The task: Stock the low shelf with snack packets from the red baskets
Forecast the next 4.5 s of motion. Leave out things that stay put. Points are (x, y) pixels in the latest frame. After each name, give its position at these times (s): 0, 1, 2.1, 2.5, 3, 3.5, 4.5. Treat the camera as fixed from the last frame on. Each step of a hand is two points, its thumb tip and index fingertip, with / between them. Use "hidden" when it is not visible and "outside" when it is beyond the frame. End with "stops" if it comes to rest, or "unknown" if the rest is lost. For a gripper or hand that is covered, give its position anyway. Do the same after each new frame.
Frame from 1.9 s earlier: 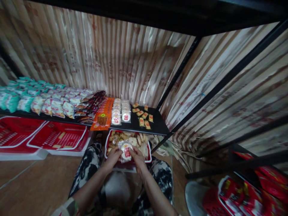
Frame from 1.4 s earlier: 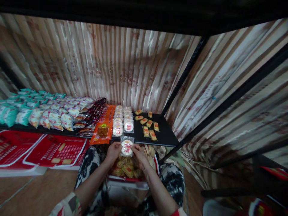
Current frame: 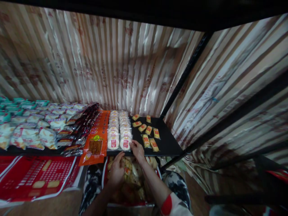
round white rice cracker packet: hidden hidden (146, 183) (144, 185) (129, 181) (132, 178) (125, 171)
left hand: (121, 161)/(125, 152) (120, 151)/(119, 142) (143, 187)/(145, 188) (137, 183)/(139, 186) (120, 177)/(122, 178) (133, 191)/(134, 178) (122, 166)/(123, 163)
right hand: (130, 143)/(130, 141) (131, 143)/(132, 138) (151, 184)/(148, 173) (147, 188)/(147, 174) (136, 188)/(133, 176) (140, 180)/(137, 174) (131, 168)/(132, 156)

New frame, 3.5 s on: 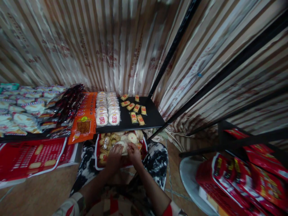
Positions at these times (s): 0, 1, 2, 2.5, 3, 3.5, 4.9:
round white rice cracker packet: (122, 148) (114, 143) (108, 131) (116, 124) (116, 121) stops
left hand: (123, 157)/(124, 148) (111, 139)/(112, 137) (101, 135)/(99, 127) (112, 134)/(115, 128) (113, 131)/(115, 124) (113, 131)/(116, 124) (117, 150)/(119, 148)
right hand: (129, 149)/(127, 144) (119, 140)/(121, 131) (112, 130)/(115, 130) (120, 125)/(120, 124) (120, 124)/(120, 120) (121, 122)/(122, 119) (123, 144)/(122, 141)

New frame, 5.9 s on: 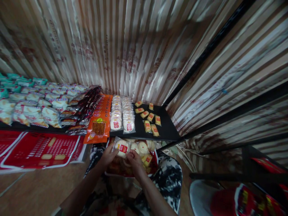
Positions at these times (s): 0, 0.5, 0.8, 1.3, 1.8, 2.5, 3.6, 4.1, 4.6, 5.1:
round white rice cracker packet: (122, 148) (120, 138) (117, 128) (117, 127) (118, 125) stops
round white rice cracker packet: hidden (129, 159) (129, 159) (129, 159) (129, 159) (129, 159) (127, 156) (124, 151) (124, 148) (125, 142)
left hand: (119, 149)/(120, 145) (115, 137)/(114, 130) (114, 134)/(113, 124) (115, 132)/(115, 125) (116, 128)/(117, 122) (123, 141)/(125, 139) (125, 161)/(126, 156) (122, 147)/(124, 146) (121, 150)/(121, 146) (122, 140)/(123, 133)
right hand: (127, 152)/(127, 151) (124, 139)/(124, 136) (121, 129)/(121, 127) (125, 129)/(126, 122) (128, 128)/(130, 122) (135, 141)/(133, 135) (133, 156)/(129, 154) (129, 152)/(127, 146) (128, 153)/(130, 148) (130, 144)/(130, 140)

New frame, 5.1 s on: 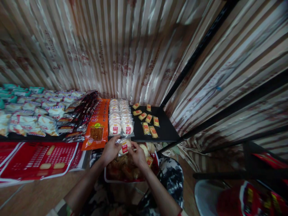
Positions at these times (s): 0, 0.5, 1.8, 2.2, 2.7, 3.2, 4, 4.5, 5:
round white rice cracker packet: (124, 146) (130, 134) (128, 131) stops
round white rice cracker packet: hidden hidden hidden (136, 152) hidden hidden (127, 157) (127, 160) (123, 153)
left hand: (120, 145)/(121, 137) (125, 135)/(127, 127) (123, 139)/(124, 132) (129, 159)/(133, 155) (126, 149)/(128, 144) unknown
right hand: (129, 148)/(128, 144) (134, 136)/(134, 133) (133, 137)/(135, 130) (143, 154)/(141, 150) (133, 147)/(133, 143) (131, 145)/(132, 147) (132, 158)/(131, 152) (133, 157)/(131, 154) (132, 155)/(133, 149)

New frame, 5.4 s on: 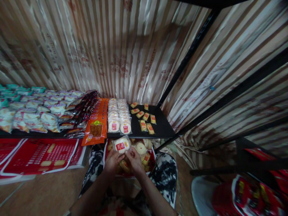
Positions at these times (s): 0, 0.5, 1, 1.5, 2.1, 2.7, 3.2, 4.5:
round white rice cracker packet: (122, 145) (118, 138) (114, 131) (114, 129) stops
round white rice cracker packet: (141, 148) (141, 148) (141, 148) (141, 148) (140, 148) (139, 148) (141, 150) (126, 144)
left hand: (119, 150)/(119, 146) (115, 151)/(117, 145) (115, 145)/(118, 134) (116, 140)/(116, 133) (120, 145)/(124, 139) (135, 155)/(137, 146) (139, 155)/(142, 147) (126, 149)/(124, 147)
right hand: (126, 151)/(126, 148) (123, 138)/(123, 137) (118, 129)/(117, 128) (125, 133)/(123, 128) (135, 146)/(133, 143) (143, 153)/(143, 149) (141, 154)/(143, 150) (129, 148)/(130, 148)

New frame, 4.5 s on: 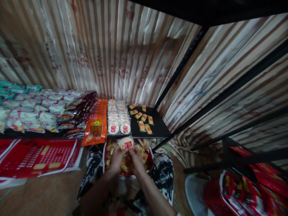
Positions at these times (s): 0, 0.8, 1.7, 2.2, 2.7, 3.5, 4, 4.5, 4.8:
round white rice cracker packet: (126, 143) (128, 142) (126, 130) (126, 128) stops
round white rice cracker packet: hidden hidden (134, 150) (134, 150) (134, 149) (135, 152) (134, 153) (128, 152) (125, 160)
left hand: (127, 149)/(125, 146) (122, 142)/(120, 134) (123, 135)/(125, 131) (123, 136)/(126, 131) (130, 154)/(132, 152) (132, 159)/(134, 155) (137, 161)/(134, 153) (125, 152)/(126, 149) (123, 157)/(126, 155)
right hand: (129, 148)/(130, 147) (132, 143)/(131, 142) (130, 132)/(131, 130) (130, 130)/(131, 126) (140, 150)/(139, 146) (138, 152)/(138, 151) (135, 152)/(134, 147) (136, 148)/(134, 144) (128, 155)/(124, 148)

